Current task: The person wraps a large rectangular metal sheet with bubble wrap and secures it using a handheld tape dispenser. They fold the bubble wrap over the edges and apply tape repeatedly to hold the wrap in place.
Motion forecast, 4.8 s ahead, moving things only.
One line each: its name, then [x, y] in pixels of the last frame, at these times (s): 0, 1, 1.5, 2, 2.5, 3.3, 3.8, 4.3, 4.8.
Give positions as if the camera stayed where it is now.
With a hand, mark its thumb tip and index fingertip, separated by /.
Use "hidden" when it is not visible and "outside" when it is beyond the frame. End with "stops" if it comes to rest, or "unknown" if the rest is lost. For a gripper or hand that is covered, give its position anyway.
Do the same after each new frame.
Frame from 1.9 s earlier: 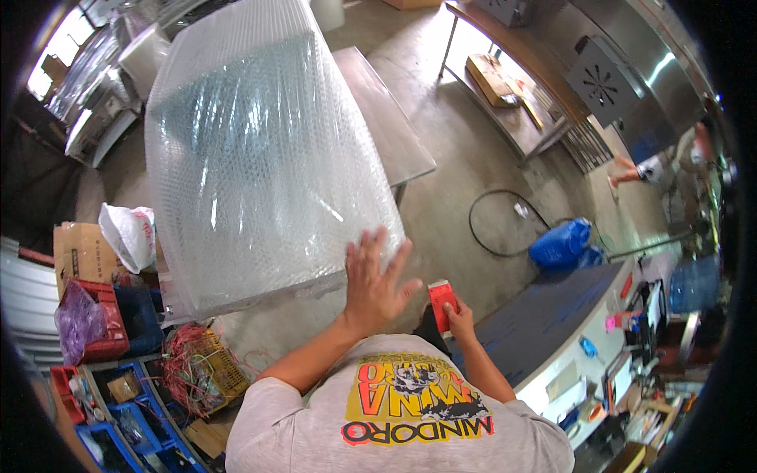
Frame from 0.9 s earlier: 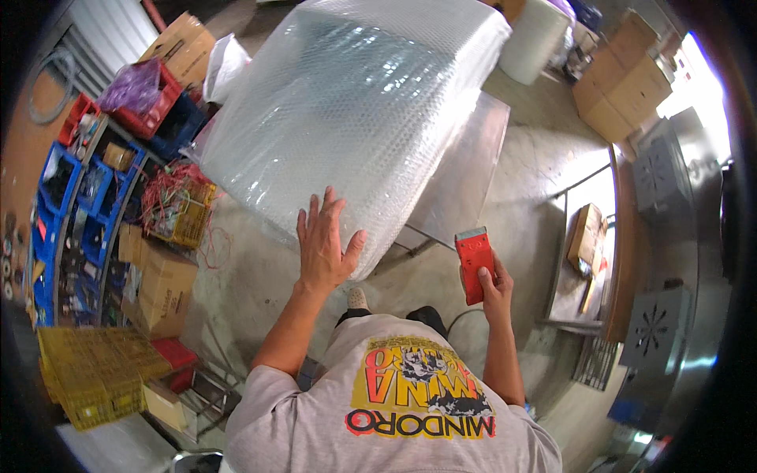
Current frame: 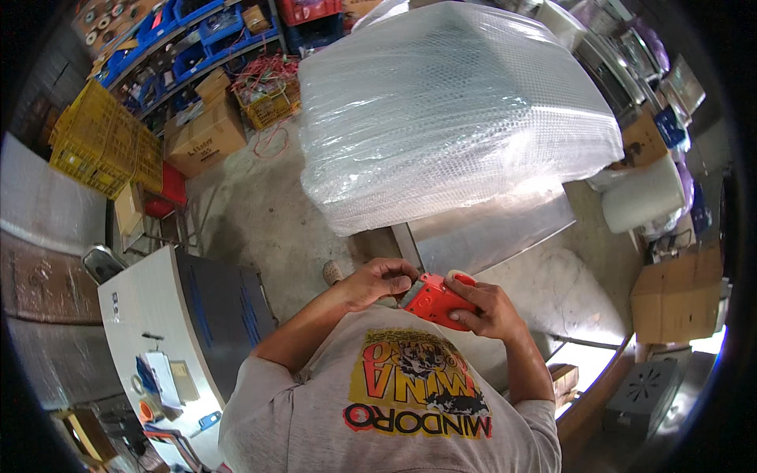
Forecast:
red tape dispenser: [438, 303] [398, 230] [399, 231] [392, 222] [396, 240] [391, 272] [385, 269] [392, 243] [391, 305]
left hand: [410, 281]/[418, 279] [369, 113]/[368, 108] [364, 189]/[355, 176] [366, 180]/[351, 179] [360, 166]/[349, 163] [354, 168]/[366, 152] [353, 201]/[361, 182] [356, 235]/[375, 231] [355, 225]/[376, 212]
right hand: [451, 316]/[448, 280] [404, 238]/[422, 215] [406, 234]/[420, 213] [404, 226]/[414, 204] [403, 244]/[416, 222] [396, 277]/[405, 260] [389, 272]/[395, 261] [390, 244]/[395, 241] [387, 306]/[392, 304]

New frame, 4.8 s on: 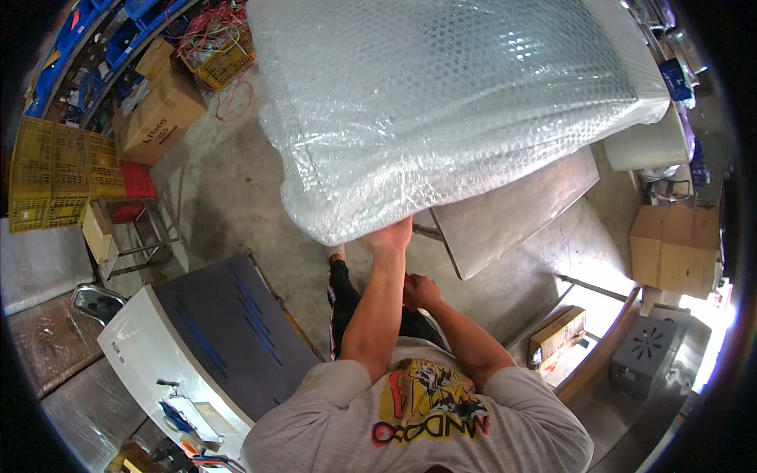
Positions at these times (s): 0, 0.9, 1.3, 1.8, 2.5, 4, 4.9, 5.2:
red tape dispenser: [408, 281] [466, 303] [516, 299] [564, 266] [599, 191] [618, 191] [610, 233] [613, 229]
left hand: [359, 206]/[382, 184] [510, 157]/[512, 98] [503, 190]/[513, 151] [510, 180]/[501, 173] [528, 161]/[528, 163] [606, 185]/[605, 187] [600, 220]/[599, 224] [603, 215]/[601, 215]
right hand: [405, 285]/[408, 279] [476, 301]/[467, 293] [525, 298]/[516, 288] [571, 266]/[564, 261] [604, 188]/[595, 184] [623, 193]/[615, 175] [620, 238]/[613, 218] [623, 234]/[617, 215]

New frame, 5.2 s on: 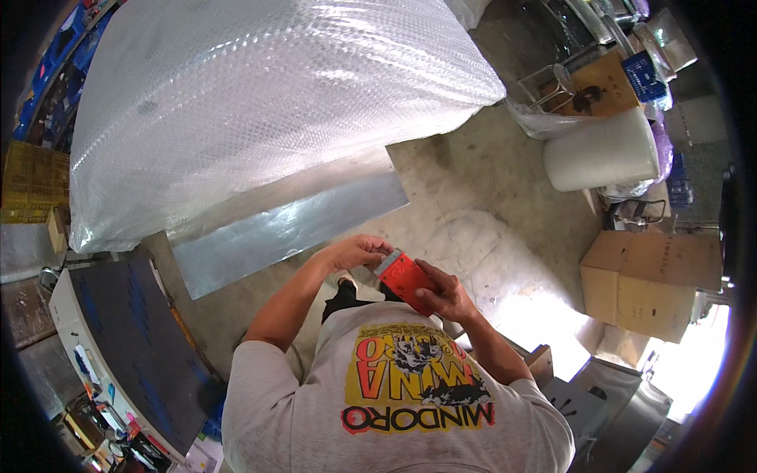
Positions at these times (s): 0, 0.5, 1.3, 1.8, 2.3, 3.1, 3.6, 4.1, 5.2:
red tape dispenser: [406, 280] [499, 213] [533, 90] [519, 47] [514, 25] [520, 43] [513, 66] [486, 66] [435, 9]
left hand: [387, 258]/[396, 258] [430, 192]/[427, 193] [510, 85]/[515, 91] [500, 51]/[498, 51] [523, 36]/[508, 33] [507, 54]/[504, 53] [460, 132]/[456, 131] [412, 136]/[399, 161] [454, 25]/[447, 14]
right hand: [419, 291]/[419, 260] [501, 214]/[497, 202] [543, 84]/[527, 81] [528, 41]/[507, 43] [518, 13]/[504, 24] [530, 38]/[507, 36] [522, 64]/[502, 59] [497, 65]/[483, 61] [445, 11]/[435, 5]

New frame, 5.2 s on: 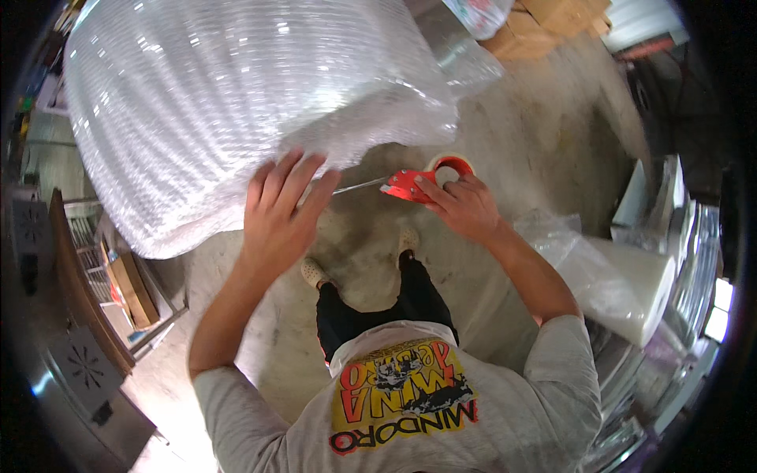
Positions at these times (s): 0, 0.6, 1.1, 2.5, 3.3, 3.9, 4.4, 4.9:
red tape dispenser: [419, 184] [482, 132] [489, 121] [484, 100] [470, 125] [472, 119] [476, 121] [480, 115]
left hand: [321, 200]/[335, 180] [399, 95]/[415, 92] [399, 110]/[413, 96] [384, 162]/[353, 158] [434, 87]/[436, 64] [441, 80]/[440, 66] [439, 82]/[440, 66] [427, 101]/[425, 66]
right hand: [433, 207]/[419, 178] [488, 150]/[485, 121] [500, 139]/[494, 110] [494, 118]/[486, 91] [467, 140]/[475, 111] [463, 139]/[459, 103] [474, 140]/[472, 114] [490, 134]/[476, 116]

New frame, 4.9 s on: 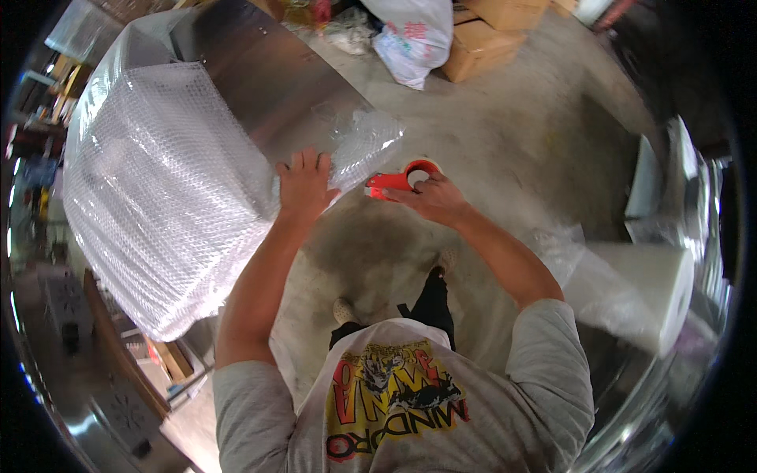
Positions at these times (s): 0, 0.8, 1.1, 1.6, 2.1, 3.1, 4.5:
red tape dispenser: [396, 184] [420, 126] [414, 122] [401, 119] [421, 100] [459, 94] [76, 111]
left hand: [336, 191]/[323, 159] [336, 204]/[317, 170] [405, 147]/[370, 118] [391, 150]/[359, 126] [369, 151]/[344, 123] [433, 153]/[408, 145] [247, 347]/[241, 349]
right hand: [413, 199]/[389, 189] [439, 129]/[416, 131] [431, 125]/[413, 129] [415, 127]/[392, 124] [414, 115]/[409, 115] [458, 98]/[451, 89] [79, 113]/[71, 98]

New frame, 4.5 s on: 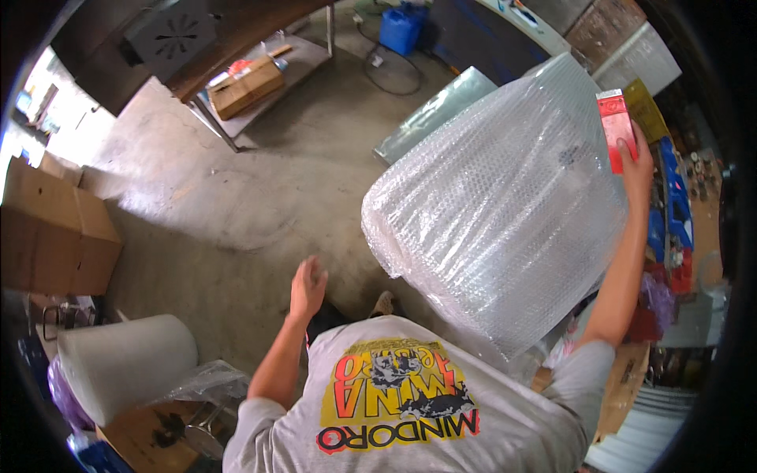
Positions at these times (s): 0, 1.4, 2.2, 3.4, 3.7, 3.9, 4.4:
red tape dispenser: [617, 130] [368, 295] [449, 175] [528, 298] [531, 303] [528, 304] [510, 270]
left hand: [325, 275]/[316, 261] [350, 240]/[351, 243] [416, 173]/[414, 174] [453, 253]/[482, 218] [453, 270]/[486, 231] [457, 283]/[495, 251] [472, 287]/[502, 265]
right hand: [618, 142]/[629, 125] [373, 310]/[392, 272] [454, 165]/[452, 159] [543, 309]/[544, 282] [540, 315]/[545, 287] [536, 312]/[542, 285] [513, 258]/[519, 257]

